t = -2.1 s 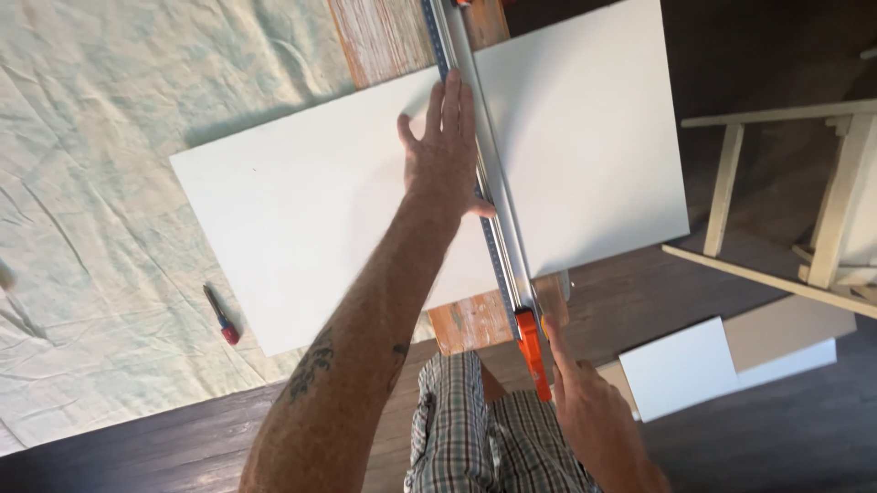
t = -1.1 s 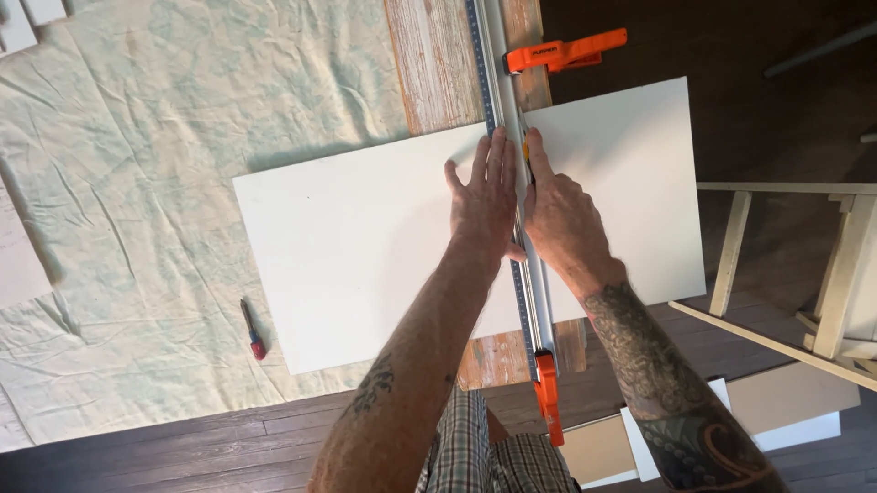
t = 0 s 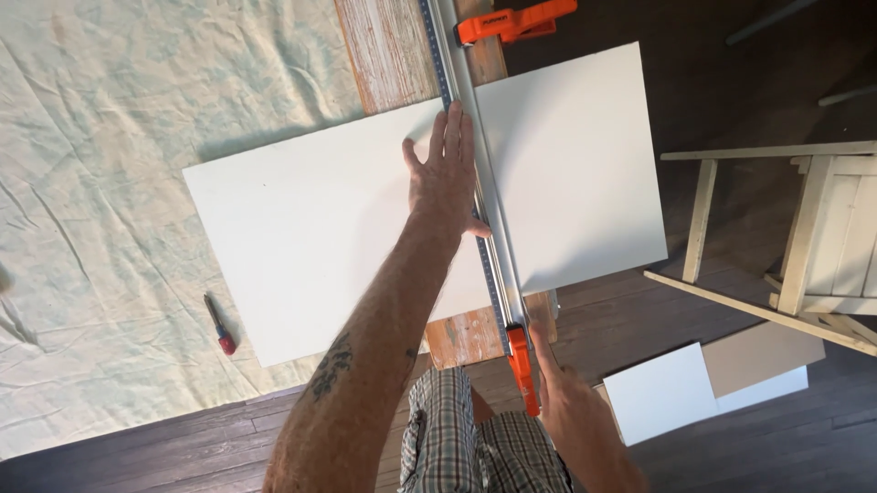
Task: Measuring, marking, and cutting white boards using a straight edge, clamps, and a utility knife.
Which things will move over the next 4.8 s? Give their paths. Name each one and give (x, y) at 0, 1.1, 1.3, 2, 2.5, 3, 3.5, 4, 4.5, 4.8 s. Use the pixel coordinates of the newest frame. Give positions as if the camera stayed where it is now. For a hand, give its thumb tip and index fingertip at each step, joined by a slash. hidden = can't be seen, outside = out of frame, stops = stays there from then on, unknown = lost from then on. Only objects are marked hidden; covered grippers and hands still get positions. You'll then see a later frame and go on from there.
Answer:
yellow and black utility knife: (536, 342) (487, 133) (490, 150) (537, 344) (642, 324) (685, 161) (688, 157) (489, 124) (482, 126) (487, 162)
right hand: (541, 380)/(538, 326) (497, 163)/(491, 111) (497, 184)/(492, 128) (540, 377)/(538, 326) (631, 341)/(648, 316) (653, 187)/(663, 191) (647, 186)/(675, 160) (501, 164)/(497, 106) (495, 173)/(488, 112) (488, 208)/(496, 149)

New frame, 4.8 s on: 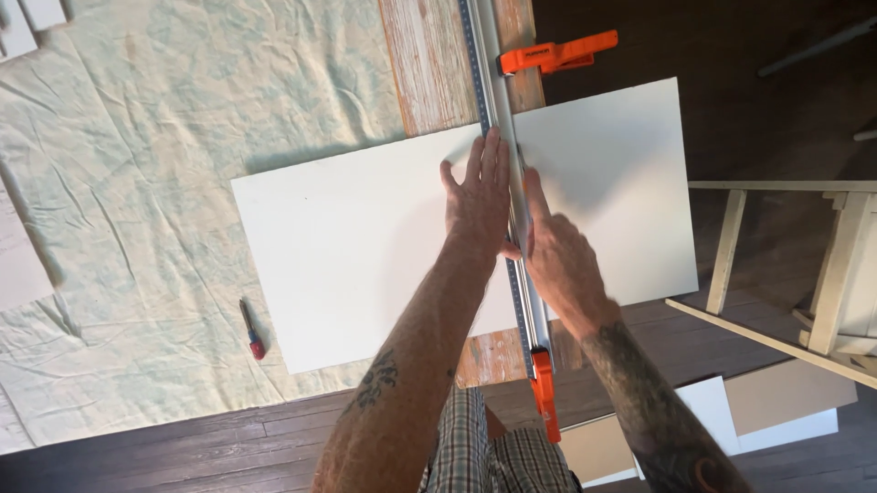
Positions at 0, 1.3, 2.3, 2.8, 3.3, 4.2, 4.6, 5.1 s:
yellow and black utility knife: (525, 188) (564, 220) (571, 222) stops
orange spring clamp: (544, 393) (544, 393) (351, 350) (259, 329) (204, 279) stops
orange spring clamp: (555, 55) (555, 55) (555, 55) (555, 55) (555, 55) (627, 265) (612, 313) (596, 365)
long metal straight edge: (506, 185) (506, 185) (506, 185) (506, 185) (506, 185) (506, 185) (508, 125) (508, 119)
left hand: (511, 258)/(506, 148) (518, 260)/(505, 140) (516, 260)/(507, 148) (515, 256)/(515, 146) (532, 267)/(518, 154) (536, 258)/(514, 219) (543, 354)/(530, 347) (554, 336)/(534, 338)
right hand: (521, 232)/(533, 175) (560, 232)/(576, 202) unknown

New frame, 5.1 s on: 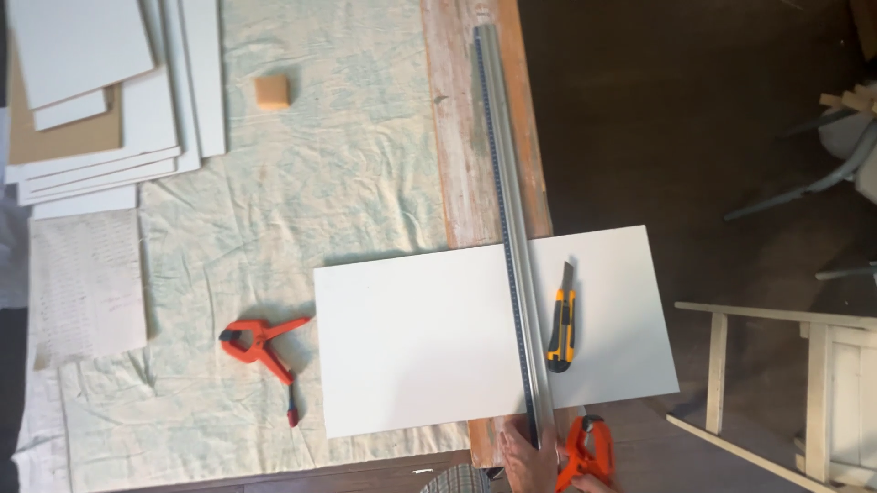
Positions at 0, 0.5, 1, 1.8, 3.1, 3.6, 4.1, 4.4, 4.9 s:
yellow and black utility knife: (563, 320) (563, 320) (563, 320) (567, 325) (719, 304) (709, 302) (600, 339) (578, 275) (572, 271)
orange spring clamp: (586, 456) (529, 438) outside (235, 431) hidden hidden hidden hidden hidden
long metal straight edge: (514, 240) (380, 229) (220, 282) (260, 183) (260, 183) (260, 183) (260, 183) (260, 183) hidden
large white board: (463, 334) (463, 334) (463, 334) (463, 334) (498, 331) (486, 328) (490, 318) (471, 323) (471, 323)
small white board piece: hidden hidden hidden hidden (640, 308) (631, 310) (639, 286) (630, 286) (629, 273)
left hand: (548, 424)/(531, 426) (389, 424)/(398, 449) (193, 474)/outside (266, 428)/(203, 434) (547, 330)/(530, 277) (549, 319)/(532, 272) (620, 239)/(600, 229) (615, 238)/(608, 235) (613, 234)/(602, 224)
right hand: (561, 467)/(542, 460) (508, 473)/(497, 430) outside/(404, 479) (542, 370)/(574, 349) (693, 310)/(696, 313) (684, 308)/(682, 310) (591, 359)/(605, 333) (576, 304)/(588, 267) (570, 299)/(580, 263)

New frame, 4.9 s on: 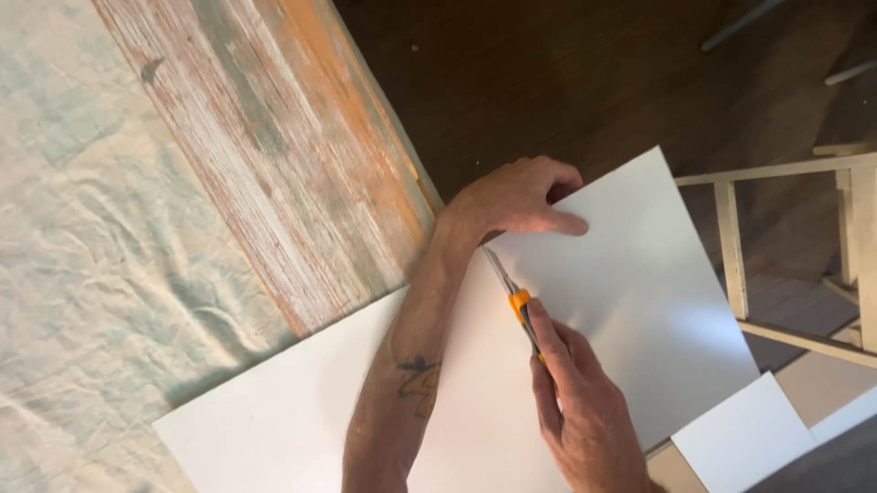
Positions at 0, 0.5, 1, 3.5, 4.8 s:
yellow and black utility knife: (525, 312) (515, 308) (515, 310) (674, 479) (539, 317)
small white board piece: (623, 299) (618, 299) (618, 299) (632, 282) (613, 282)
left hand: (577, 227)/(551, 212) (576, 227)/(545, 207) (578, 227)/(546, 207) (574, 207)/(541, 174) (561, 206)/(531, 183)
right hand: (537, 365)/(534, 301) (534, 363)/(527, 302) (537, 363)/(530, 300) outside/(653, 467) (566, 381)/(541, 315)

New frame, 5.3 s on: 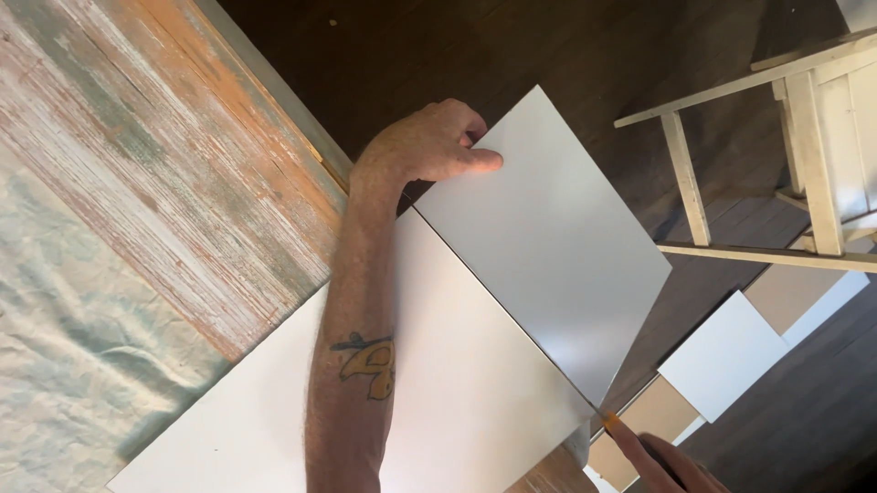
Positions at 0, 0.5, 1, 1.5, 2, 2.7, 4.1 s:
yellow and black utility knife: (611, 423) (555, 365) (474, 280) (471, 275) (478, 277) (632, 452) (462, 263)
left hand: (485, 165)/(458, 141) (493, 161)/(473, 142) (470, 145)/(461, 166) (472, 147)/(459, 163) (473, 164)/(446, 155) (469, 162)/(440, 153) (475, 164)/(444, 147)

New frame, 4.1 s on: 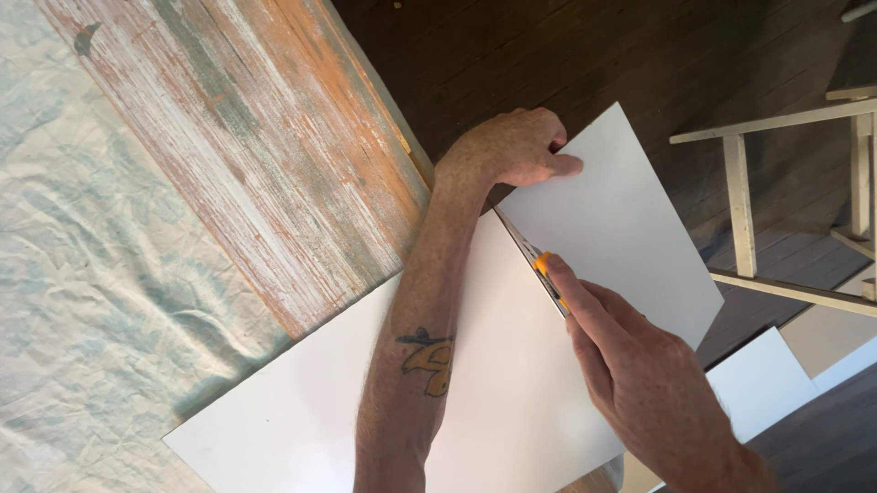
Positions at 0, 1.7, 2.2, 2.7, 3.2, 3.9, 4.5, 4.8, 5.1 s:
yellow and black utility knife: (547, 273) (548, 453) (128, 342) (142, 333) stops
small white board piece: (617, 246) (263, 209) stops
red and blue pen: hidden hidden outside outside (470, 398) (461, 410) (469, 407) (476, 404) (479, 404)
left hand: (558, 170)/(532, 150) (38, 283)/(6, 256) outside outside outside/(494, 492) outside stops
right hand: (571, 330)/(553, 266) (548, 451)/(528, 404) (183, 353)/(107, 325) outside (425, 431)/(431, 431) (410, 434)/(404, 447) (418, 427)/(412, 444) (427, 427)/(423, 439) (428, 428)/(424, 439)

